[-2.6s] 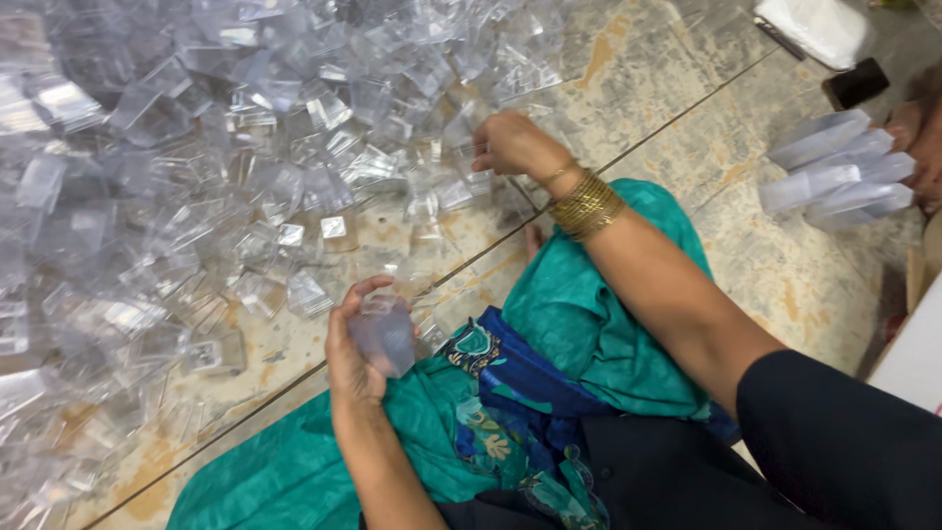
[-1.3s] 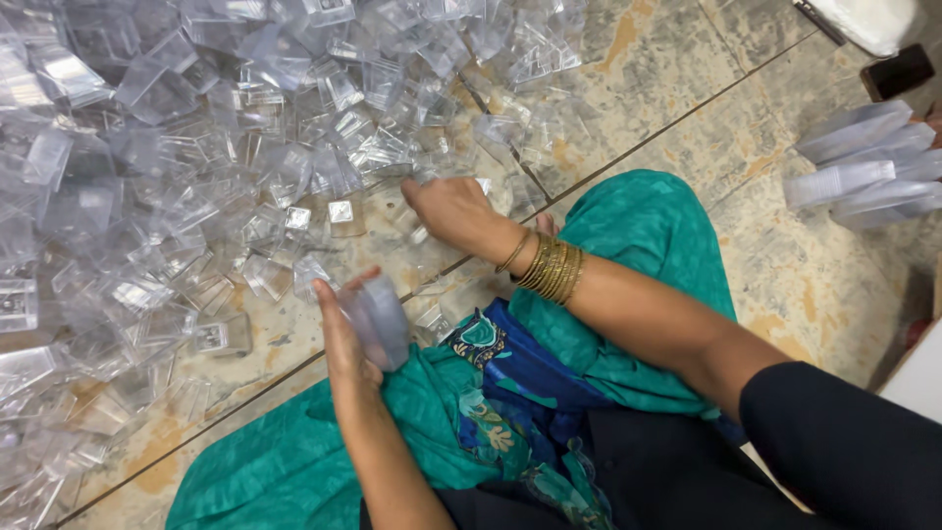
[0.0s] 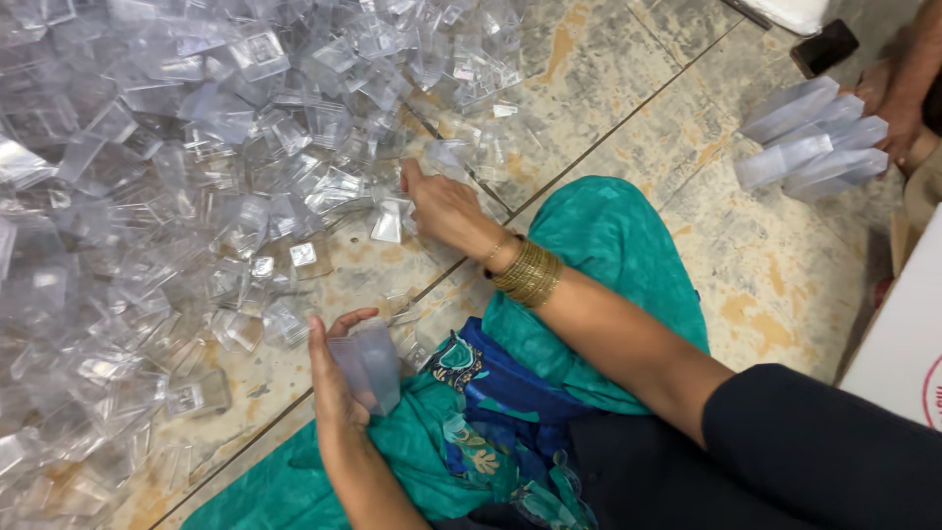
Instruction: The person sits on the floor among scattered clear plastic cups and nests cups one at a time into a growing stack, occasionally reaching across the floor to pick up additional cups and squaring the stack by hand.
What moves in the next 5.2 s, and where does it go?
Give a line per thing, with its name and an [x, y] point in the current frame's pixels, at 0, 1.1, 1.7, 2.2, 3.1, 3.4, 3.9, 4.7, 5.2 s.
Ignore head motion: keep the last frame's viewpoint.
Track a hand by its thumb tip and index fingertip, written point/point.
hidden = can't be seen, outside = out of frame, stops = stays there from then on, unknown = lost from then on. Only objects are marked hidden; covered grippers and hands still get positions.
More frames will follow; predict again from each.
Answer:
stack of nested clear plastic cups: [368, 368] [376, 367] [313, 367] [309, 364] [350, 371] [371, 376] [315, 364] [345, 301] [362, 303]
clear plastic cup: [387, 221] [405, 229] hidden hidden hidden hidden hidden hidden hidden
left hand: [313, 316]/[371, 311] [326, 314]/[381, 317] [252, 346]/[292, 330] [241, 347]/[278, 326] [297, 327]/[346, 328] [319, 331]/[366, 333] [226, 372]/[266, 324] [335, 317]/[353, 295] [371, 307]/[364, 302]
right hand: [418, 211]/[410, 179] [396, 202]/[400, 216] [479, 218]/[486, 194] [372, 256]/[345, 232] [344, 268]/[323, 269] [369, 310]/[347, 311] [354, 315]/[323, 270] [346, 253]/[314, 228] [351, 245]/[327, 242]

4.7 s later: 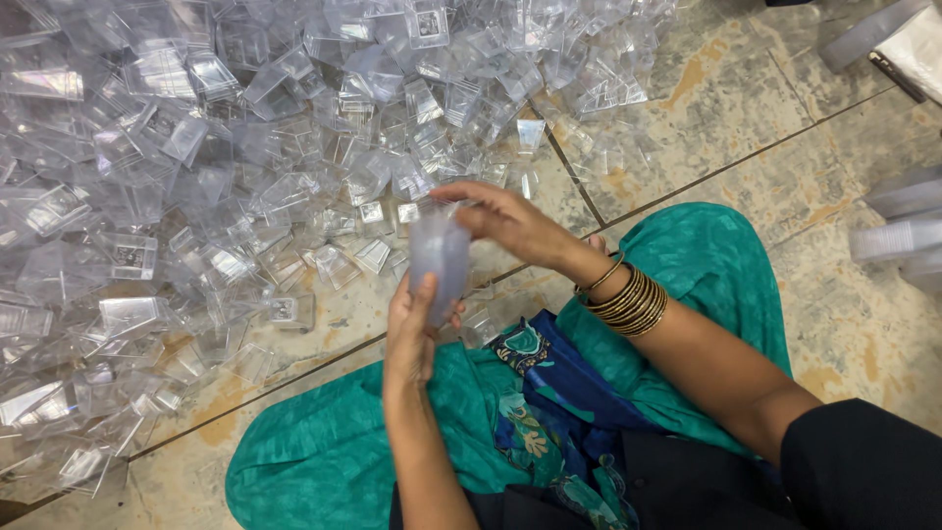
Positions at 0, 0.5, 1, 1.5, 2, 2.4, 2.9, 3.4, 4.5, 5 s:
stack of nested clear plastic cups: [440, 265] [450, 272] [456, 292] [444, 304] [447, 295] [436, 301] [436, 306] [436, 310] [454, 320] [448, 323]
clear plastic cup: hidden hidden hidden [469, 218] [463, 252] [466, 250] [509, 220] [506, 269] hidden hidden
left hand: [428, 276]/[443, 263] [458, 278]/[449, 273] [441, 275]/[451, 277] [431, 296]/[437, 267] [454, 294]/[435, 267] [450, 300]/[427, 270] [445, 318]/[424, 276] [466, 314]/[431, 277] [418, 277]/[447, 290] [411, 279]/[454, 290]
right hand: [458, 221]/[433, 192] [460, 216]/[435, 209] [456, 247]/[439, 228] [483, 216]/[444, 183] [467, 269]/[436, 218] [480, 278]/[442, 216] [516, 218]/[481, 187] [501, 291]/[455, 274] [451, 265]/[429, 253] [445, 263]/[419, 262]

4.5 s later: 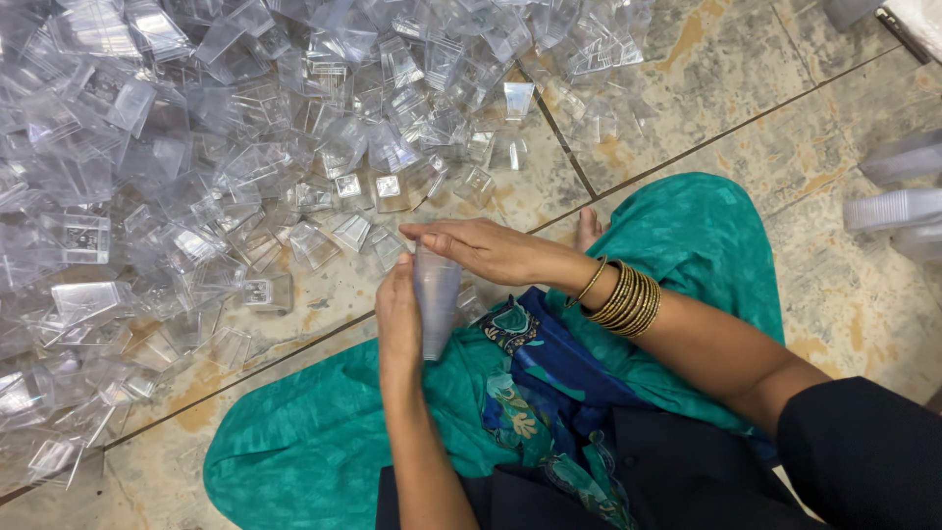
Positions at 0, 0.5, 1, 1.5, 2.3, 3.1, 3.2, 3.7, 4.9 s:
stack of nested clear plastic cups: [436, 299] [429, 302] [421, 294] [420, 257] [426, 241] [429, 201] [427, 203] [422, 221] [422, 219]
left hand: [396, 254]/[429, 267] [389, 257]/[436, 267] [378, 256]/[415, 254] [402, 271]/[391, 234] [380, 263]/[418, 246] [394, 262]/[395, 241] [392, 264]/[400, 244] [388, 257]/[407, 241] [406, 254]/[412, 246]
right hand: [431, 242]/[407, 228] [424, 240]/[397, 238] [429, 228]/[398, 211] [444, 186]/[426, 204] [440, 178]/[429, 192] [436, 233]/[440, 126] [436, 233]/[437, 127] [430, 246]/[433, 128] [429, 256]/[419, 148]

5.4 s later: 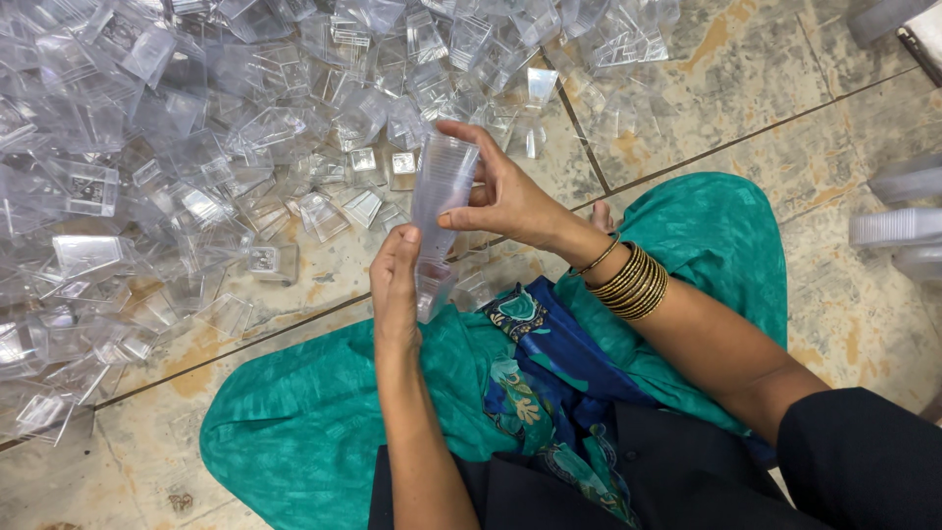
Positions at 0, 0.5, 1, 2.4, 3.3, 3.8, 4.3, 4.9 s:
stack of nested clear plastic cups: [442, 191] [442, 190] [441, 206] [440, 202] [442, 195] [440, 209] stops
left hand: [410, 233]/[430, 229] [405, 244]/[424, 227] [408, 228]/[431, 226] [378, 233]/[427, 231] [400, 234]/[431, 244] stops
right hand: [448, 222]/[443, 125] [447, 219]/[444, 125] [448, 232]/[436, 149] [448, 226]/[443, 150] [448, 215]/[446, 142] [447, 231]/[440, 162] [446, 222]/[440, 160] [445, 228]/[439, 168]

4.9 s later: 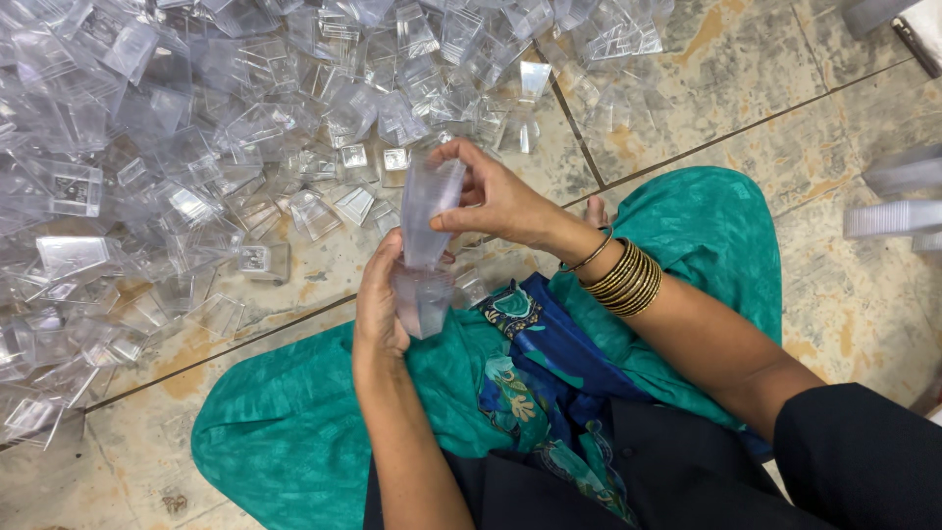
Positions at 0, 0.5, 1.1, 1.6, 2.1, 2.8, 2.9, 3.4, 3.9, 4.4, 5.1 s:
stack of nested clear plastic cups: [431, 211] [431, 215] [435, 213] [437, 213] [440, 208] [444, 184] [442, 184] [441, 198] [441, 183] [439, 194] [443, 184]
left hand: [389, 235]/[427, 229] [394, 234]/[433, 236] [399, 234]/[435, 241] [402, 234]/[436, 241] [405, 234]/[439, 242] [400, 225]/[433, 233] stops
right hand: [439, 225]/[432, 164] [439, 230]/[429, 168] [443, 237]/[428, 164] [446, 240]/[428, 158] [449, 238]/[427, 155] [451, 224]/[438, 98] [450, 222]/[440, 98] [451, 236]/[424, 131] [451, 223]/[435, 87] [453, 229]/[429, 108] [454, 219]/[444, 85]

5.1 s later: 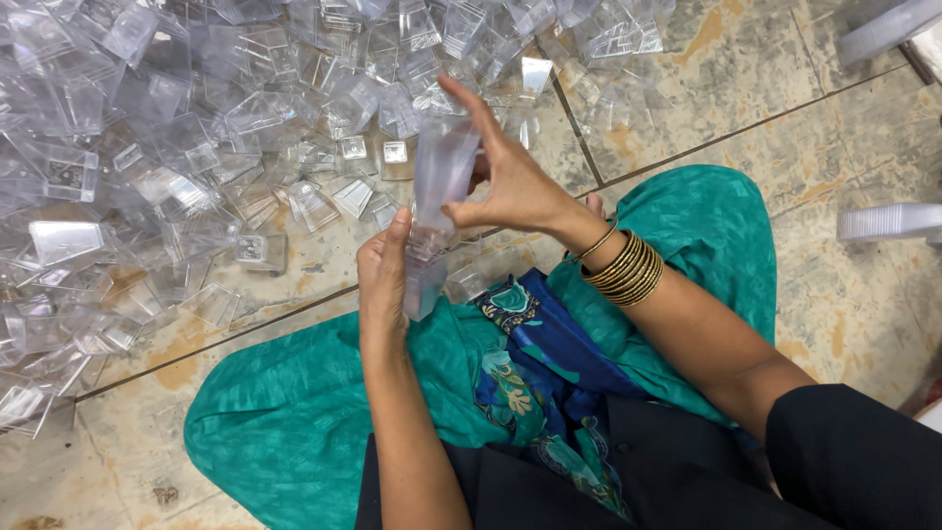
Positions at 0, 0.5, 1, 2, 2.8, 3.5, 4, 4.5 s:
stack of nested clear plastic cups: [443, 174] [453, 151] [451, 152] [447, 156] [480, 141] [376, 274] [425, 290] [395, 279]
clear plastic cup: hidden hidden hidden hidden [406, 219] [389, 221] [431, 244] hidden
left hand: [400, 212]/[434, 230] [386, 222]/[424, 219] [391, 217]/[424, 211] [406, 223]/[408, 214] [478, 285]/[448, 263] [301, 241]/[368, 228] [386, 233]/[413, 235] [327, 231]/[403, 243]
right hand: [453, 209]/[447, 72] [457, 183]/[454, 77] [455, 184]/[449, 86] [448, 175]/[447, 102] [481, 164]/[477, 85] [416, 241]/[387, 218] [424, 230]/[405, 225] [453, 238]/[431, 205]

